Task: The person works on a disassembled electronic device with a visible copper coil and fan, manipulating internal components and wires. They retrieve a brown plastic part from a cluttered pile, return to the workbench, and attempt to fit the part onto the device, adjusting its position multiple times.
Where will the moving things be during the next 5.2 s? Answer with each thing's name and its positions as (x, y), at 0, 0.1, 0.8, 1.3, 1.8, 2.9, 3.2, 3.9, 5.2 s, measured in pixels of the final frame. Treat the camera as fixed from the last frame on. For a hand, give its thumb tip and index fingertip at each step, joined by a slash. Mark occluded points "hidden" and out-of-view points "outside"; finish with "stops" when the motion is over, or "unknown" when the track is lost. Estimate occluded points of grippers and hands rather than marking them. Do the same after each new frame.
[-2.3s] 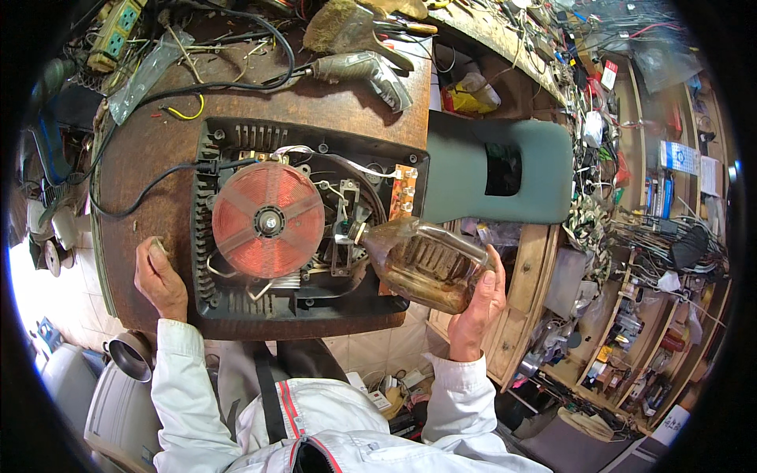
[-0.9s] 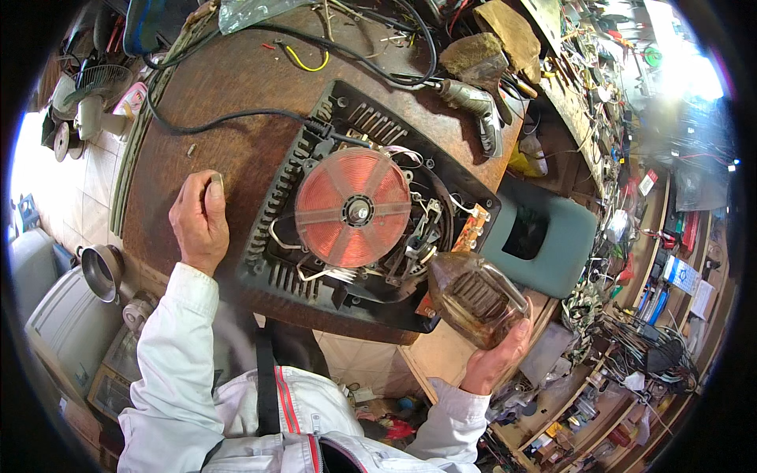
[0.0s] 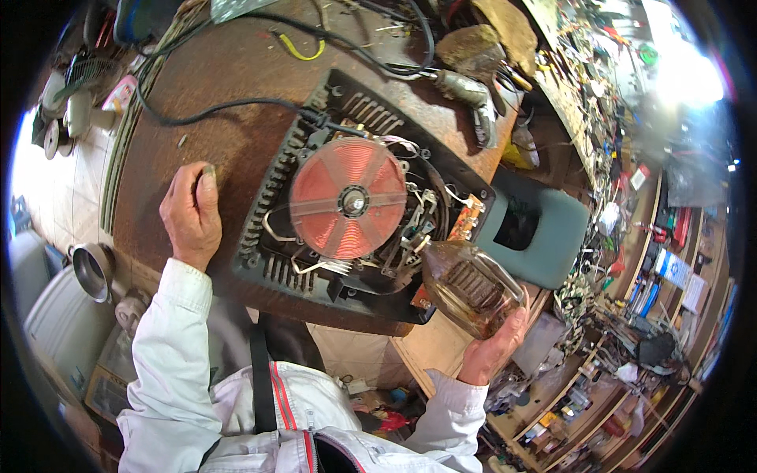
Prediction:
left hand: (206, 173)/(205, 169) (204, 173)/(204, 167) (184, 158)/(184, 160) (185, 157)/(186, 160) (186, 158)/(186, 161) (189, 161)/(189, 159) (192, 164)/(194, 160) (206, 169)/(206, 167) (214, 171)/(210, 169)
right hand: (526, 311)/(522, 286) (522, 309)/(521, 287) (499, 304)/(507, 286) (499, 304)/(509, 285) unknown

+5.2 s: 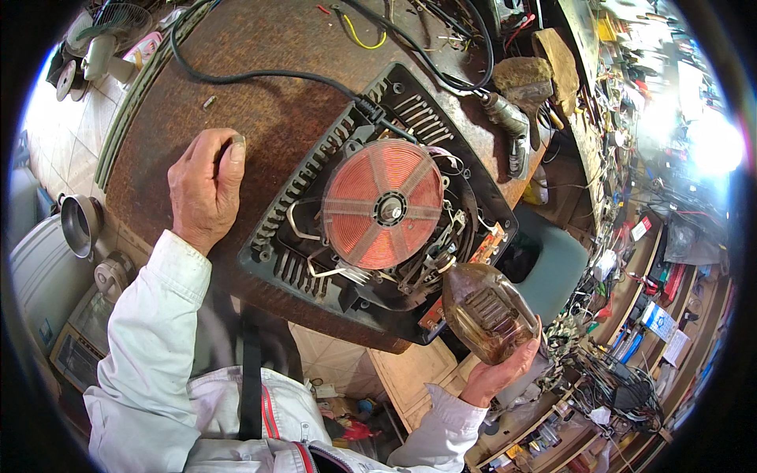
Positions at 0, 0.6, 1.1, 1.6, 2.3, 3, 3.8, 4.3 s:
brown translucent plastic oil bottle: (487, 312) (490, 311) (491, 311) (492, 312) (492, 312) (491, 312) (468, 354) (313, 409)
small bottle cap: (238, 138) (239, 139) (240, 140) (240, 140) (241, 140) (240, 139) (161, 265) (127, 427)
left hand: (239, 142)/(233, 140) (240, 143)/(234, 141) (240, 144)/(234, 140) (240, 144)/(235, 140) (241, 144)/(235, 140) (241, 144)/(236, 140) (235, 125)/(231, 133) (115, 447)/(133, 389)
right hand: (540, 341)/(537, 315) (541, 341)/(537, 315) (541, 342)/(538, 317) (542, 341)/(540, 316) (545, 342)/(542, 314) (543, 342)/(536, 317) (503, 375)/(492, 347) (408, 448)/(390, 408)

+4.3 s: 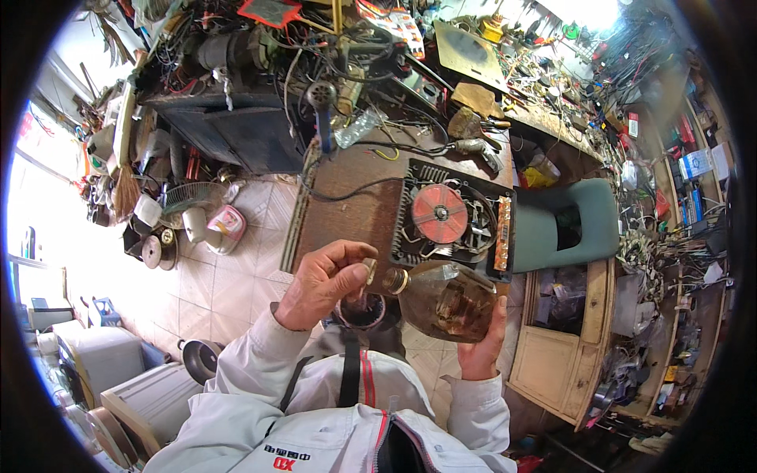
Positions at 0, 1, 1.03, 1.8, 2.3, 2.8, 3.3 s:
brown translucent plastic oil bottle: (447, 302) (404, 305) (404, 304) (218, 297) (119, 280) (80, 268) (58, 263)
small bottle cap: (369, 270) (326, 292) (328, 294) (159, 315) (108, 305) (69, 295) (55, 285)
left hand: (365, 269)/(373, 254) (312, 295)/(316, 268) (316, 299)/(320, 275) (155, 321)/(159, 310) (110, 315)/(111, 304) (71, 296)/(67, 293) (54, 285)/(56, 284)
right hand: (507, 301)/(483, 282) (473, 298)/(451, 281) (472, 297)/(450, 281) (232, 269)/(231, 269) (112, 248)/(119, 247) (73, 239)/(77, 246) (54, 240)/(58, 239)

